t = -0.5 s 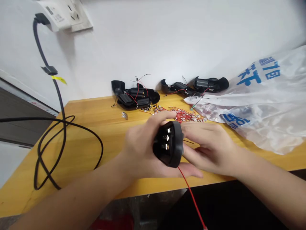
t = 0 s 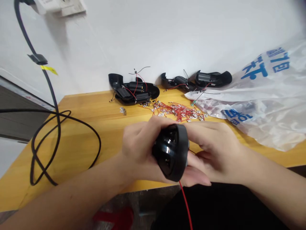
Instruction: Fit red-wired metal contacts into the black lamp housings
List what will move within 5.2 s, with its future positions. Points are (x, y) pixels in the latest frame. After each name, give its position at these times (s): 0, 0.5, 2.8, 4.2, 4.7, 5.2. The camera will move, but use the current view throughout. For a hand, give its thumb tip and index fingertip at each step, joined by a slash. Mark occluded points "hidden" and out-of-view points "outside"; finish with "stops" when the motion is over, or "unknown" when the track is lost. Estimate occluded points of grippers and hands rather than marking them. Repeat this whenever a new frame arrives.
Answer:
black lamp housing with wires: (171, 152) (170, 172) (129, 91) (134, 87) stops
black lamp housing: hidden hidden hidden (154, 130) (168, 123) (168, 135)
red-wired metal contact: hidden hidden hidden (191, 123) (188, 124) (182, 122)
left hand: (213, 185)/(185, 136) (209, 207)/(186, 141) (144, 99)/(136, 92) (172, 117)/(157, 109) (192, 154)/(173, 115) (201, 164)/(161, 119)
right hand: (177, 148)/(182, 154) (171, 147)/(175, 127) (230, 140)/(227, 132) (190, 122)/(196, 130) (193, 119)/(202, 142) (187, 119)/(205, 151)

